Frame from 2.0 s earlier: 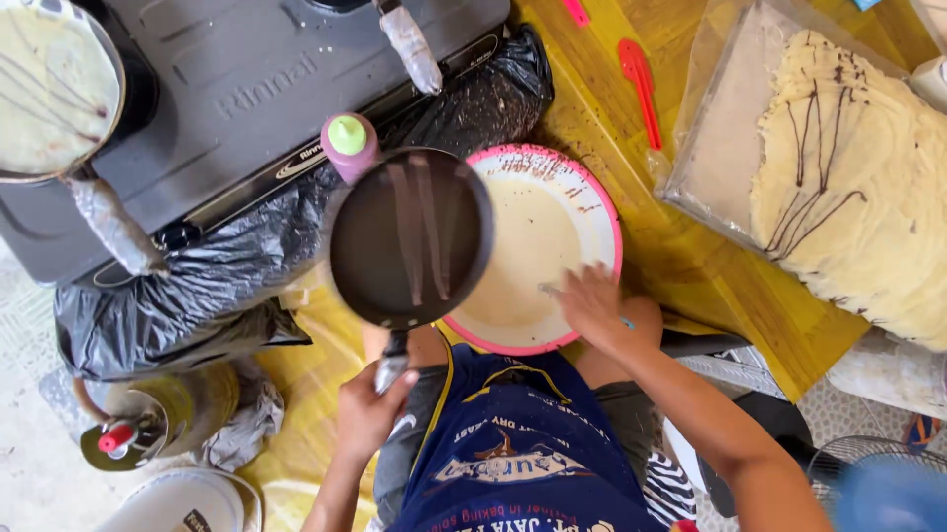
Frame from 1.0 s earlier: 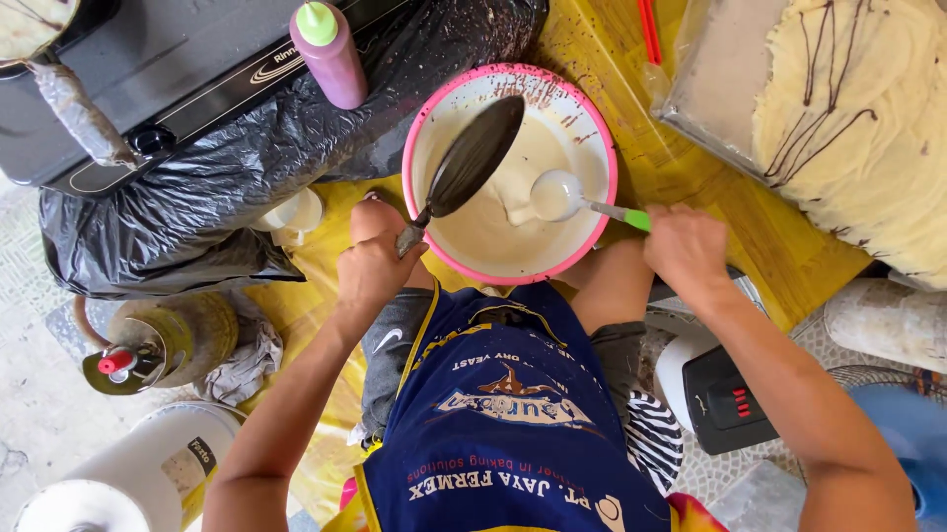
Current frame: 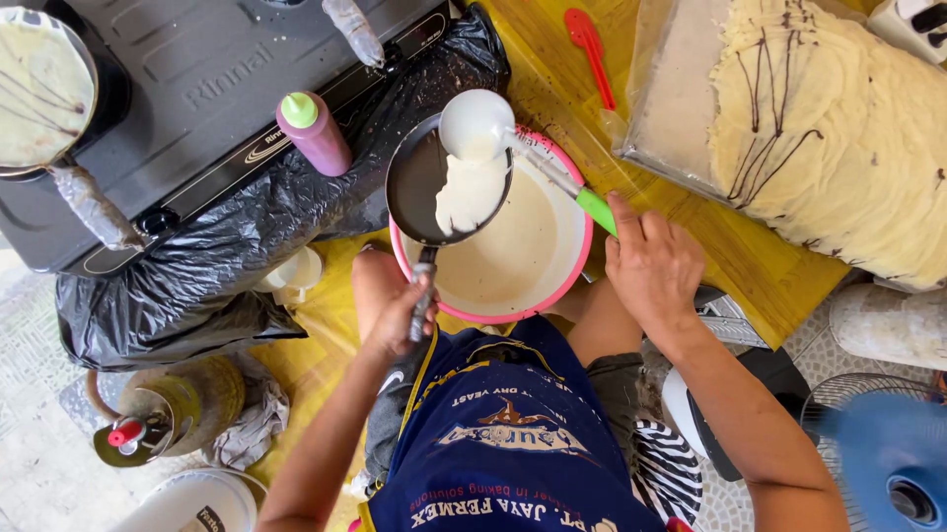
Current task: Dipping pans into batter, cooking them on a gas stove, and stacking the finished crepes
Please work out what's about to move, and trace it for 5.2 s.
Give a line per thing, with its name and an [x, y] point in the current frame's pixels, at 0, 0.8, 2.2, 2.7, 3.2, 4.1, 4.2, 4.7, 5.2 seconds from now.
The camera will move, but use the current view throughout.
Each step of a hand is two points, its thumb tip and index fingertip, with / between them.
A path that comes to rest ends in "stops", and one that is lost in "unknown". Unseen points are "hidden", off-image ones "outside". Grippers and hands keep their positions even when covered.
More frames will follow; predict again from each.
small black frying pan with wrapped handle: [448, 180] [517, 219] [482, 189] [487, 211] [485, 194] [47, 56] [29, 84] [62, 100] [62, 100]
small black frying pan with wrapped handle: [36, 89] [36, 89] [36, 89] [36, 89] [36, 89] outside outside [670, 144] [806, 118]
metal ladle with green handle: [540, 163] [567, 201] [575, 250] [548, 280] [564, 284] [594, 291] stops
thin crepe with chocolate stripes: [36, 89] [36, 89] [36, 89] [36, 89] [36, 89] outside outside [672, 143] hidden
thin crepe with chocolate stripes: hidden hidden hidden hidden [490, 194] [85, 51] [63, 82] hidden hidden
left hand: [423, 273]/[436, 298] [482, 273]/[462, 291] [423, 265]/[391, 259] [400, 262]/[396, 263] [465, 287]/[448, 298] [150, 171]/[177, 187] [124, 174]/[153, 191] [104, 255]/[165, 255] [265, 287]/[316, 302]
right hand: [620, 231]/[611, 194] [624, 271]/[629, 234] [616, 295]/[614, 269] [570, 298]/[570, 298] [452, 257]/[467, 260] [305, 59]/[257, 66] [433, 117]/[386, 110] [698, 279]/[668, 250] [804, 237]/[840, 199]

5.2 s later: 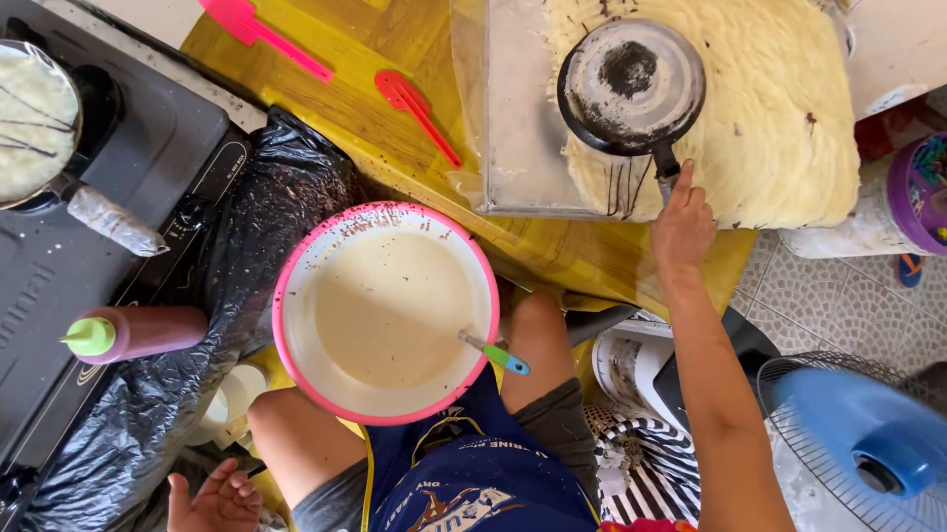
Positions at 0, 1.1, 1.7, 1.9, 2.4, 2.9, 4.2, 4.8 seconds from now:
small black frying pan with wrapped handle: [632, 86] outside [337, 348] [387, 331] [328, 328] outside [660, 489] [216, 304]
purple squeeze bottle with green cap: [136, 332] [136, 332] [372, 351] [439, 356] [403, 295] [136, 318] stops
red plastic spoon spatula: [416, 114] [416, 114] [416, 114] [416, 114] [416, 114] [416, 114] outside [418, 150]
left hand: [172, 473]/[232, 462] outside [364, 466]/[366, 503] [398, 446]/[397, 470] [354, 470]/[363, 486] outside [587, 517]/[558, 522] [278, 496]/[303, 497]
right hand: [678, 204]/[693, 162] [176, 371]/[191, 279] [403, 375]/[394, 324] [462, 384]/[451, 326] [370, 319]/[392, 244] [171, 376]/[161, 277] outside [440, 198]/[435, 160]

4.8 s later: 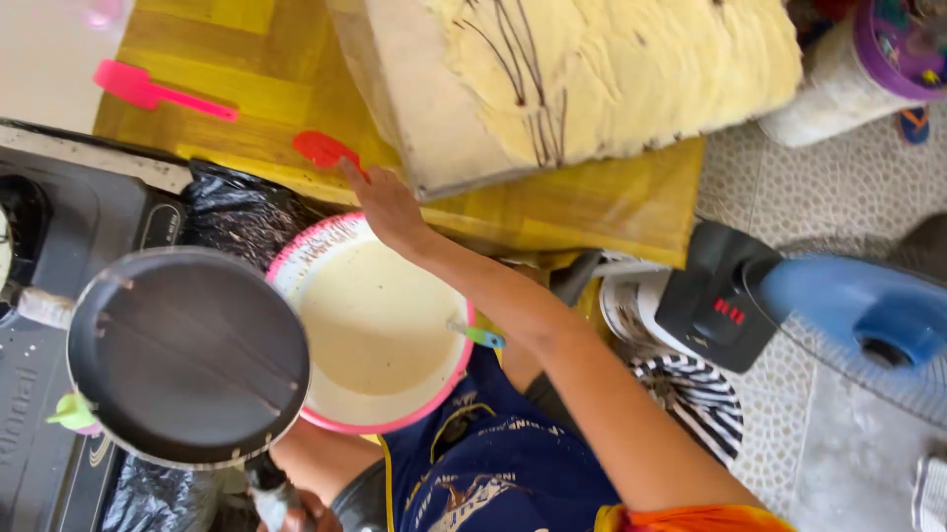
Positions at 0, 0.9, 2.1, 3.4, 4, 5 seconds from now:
small black frying pan with wrapped handle: [189, 356] [310, 289] [273, 364] [259, 330] [320, 341] [276, 392]
metal ladle with green handle: [475, 332] [475, 332] [419, 314] [310, 367] [378, 283] [431, 333]
red plastic spoon spatula: [331, 154] [320, 114] stops
left hand: [290, 516]/[315, 511] [349, 460]/[372, 460] [306, 437]/[296, 454] [332, 388]/[364, 400] [365, 422]/[373, 438] [296, 450]/[279, 481]
right hand: [367, 194]/[348, 158] [605, 68]/[602, 56] [490, 301]/[474, 282] [426, 362]/[383, 352] [468, 323]/[454, 291] [466, 339]/[457, 328]

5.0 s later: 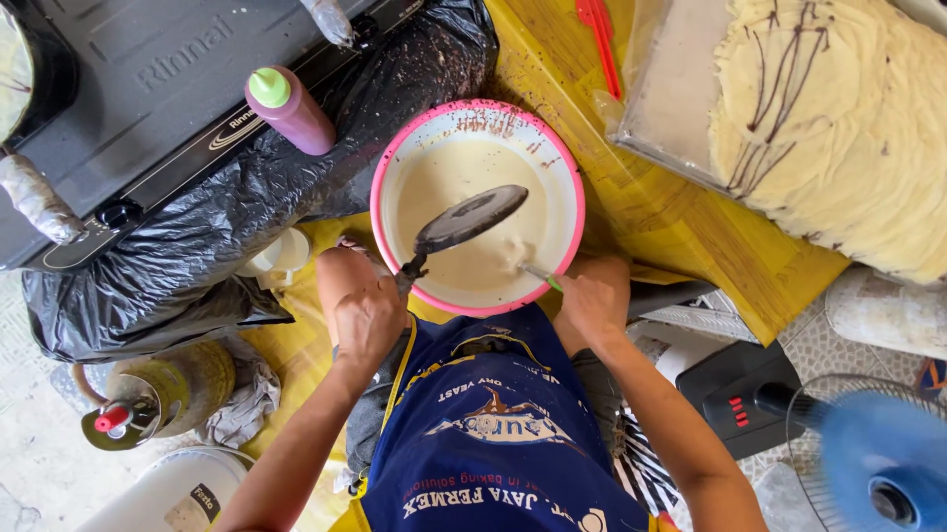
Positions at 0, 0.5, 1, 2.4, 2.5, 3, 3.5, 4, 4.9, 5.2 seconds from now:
small black frying pan with wrapped handle: [471, 219] [455, 194] outside hidden hidden hidden outside hidden hidden hidden
small black frying pan with wrapped handle: hidden outside outside [819, 111] [840, 97] [466, 10] [1, 305] [305, 239] [536, 216] [507, 202]
metal ladle with green handle: [539, 272] [563, 286] stops
purple squeeze bottle with green cap: [290, 109] [290, 109] [290, 109] [290, 109] [290, 109] [290, 109] [290, 109] [432, 138] [644, 295] [617, 272]
thin crepe with chocolate stripes: hidden outside outside hidden hidden [800, 90] stops
left hand: [410, 278]/[383, 292] [428, 296]/[404, 308] [372, 131]/[378, 157] [468, 235]/[492, 257] [479, 244]/[501, 263] [562, 270]/[528, 214] [254, 382]/[237, 374] [364, 367]/[363, 377] [513, 327]/[502, 334] [498, 319]/[489, 325]
right hand: [567, 295]/[559, 283] [484, 109]/[469, 62] outside [807, 238]/[838, 203] [830, 224]/[863, 190] [560, 212]/[512, 232] [295, 186]/[347, 112] [426, 150]/[432, 93] [604, 303]/[632, 266] [577, 281]/[606, 247]

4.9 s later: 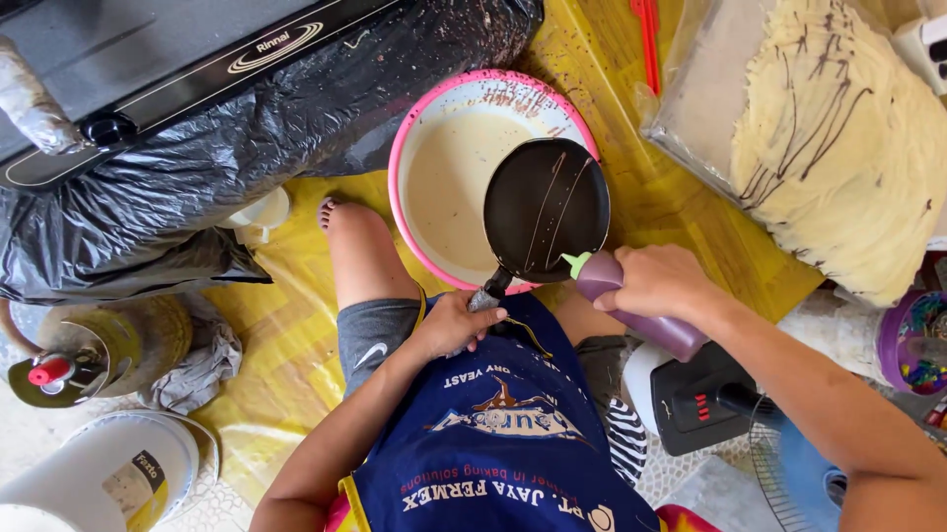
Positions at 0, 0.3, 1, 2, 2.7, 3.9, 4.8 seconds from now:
small black frying pan with wrapped handle: [546, 210] [518, 189] [215, 139] [459, 203] [484, 162] [549, 215] [518, 197]
metal ladle with green handle: [548, 284] [548, 284] [548, 284] [574, 248] [571, 203] [593, 213] [561, 265]
purple squeeze bottle with green cap: [636, 304] [619, 278] [376, 49] [304, 80] stops
left hand: [502, 317]/[488, 322] [489, 307]/[476, 312] [318, 307]/[312, 316] [412, 295]/[385, 298] [429, 237]/[418, 255] [486, 280]/[467, 291] [414, 282]/[399, 284]
right hand: [598, 307]/[626, 275] [579, 281]/[608, 252] [351, 70]/[382, 7] [612, 265]/[613, 262] [620, 268]/[617, 234] [624, 285]/[633, 255] [588, 291]/[582, 280]

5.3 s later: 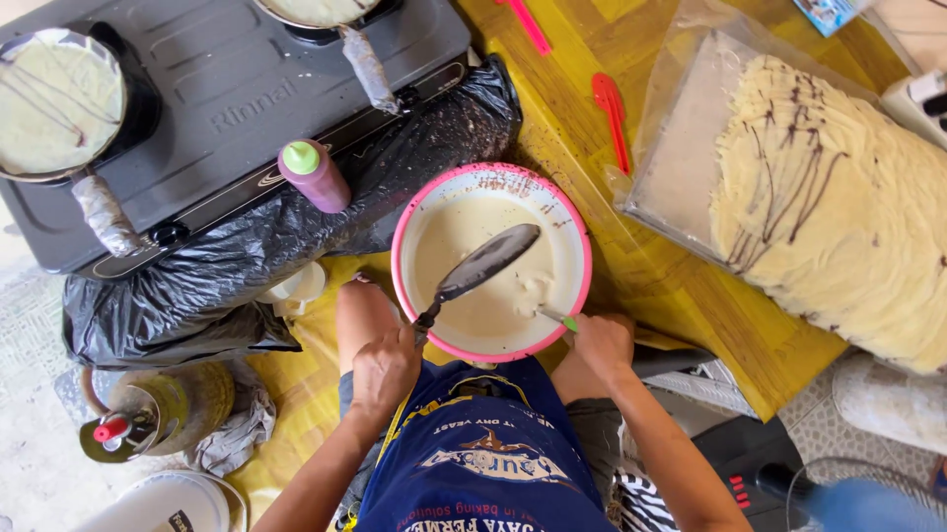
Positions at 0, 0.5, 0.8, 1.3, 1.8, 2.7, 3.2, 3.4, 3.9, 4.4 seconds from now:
small black frying pan with wrapped handle: [53, 103] [53, 103] [63, 130] outside [626, 210] [864, 187] [345, 127] [201, 246] [280, 285] [557, 268]
small black frying pan with wrapped handle: [487, 262] [490, 255] [520, 240] [121, 73] [92, 116] [92, 116] [92, 116] [92, 116] [92, 116] hidden
metal ladle with green handle: [552, 313] [579, 318] [598, 322] [598, 322] [598, 322] [598, 322] [598, 322] [598, 322] [598, 322] hidden
purple squeeze bottle with green cap: [315, 176] [315, 176] [315, 176] [315, 176] [315, 176] [315, 176] [315, 176] [315, 176] [409, 185] [611, 281]
thin crepe with chocolate stripes: [53, 103] [53, 103] [59, 130] outside [629, 209] [747, 189] [810, 179] stops
left hand: [426, 340]/[407, 343] [464, 348]/[448, 354] [458, 338]/[456, 347] [162, 184]/[181, 202] [106, 198]/[79, 166] [357, 303]/[372, 317] [487, 330]/[466, 305] [350, 390]/[335, 371] [354, 407]/[353, 412] [513, 354]/[502, 367]
right hand: [578, 332]/[579, 329] [371, 269]/[368, 262] [91, 210]/[111, 236] [334, 115]/[296, 108] [667, 365]/[626, 329] [806, 303]/[868, 279] [481, 292]/[455, 285] [404, 240]/[413, 234] [396, 207]/[416, 158] [594, 308]/[621, 276]

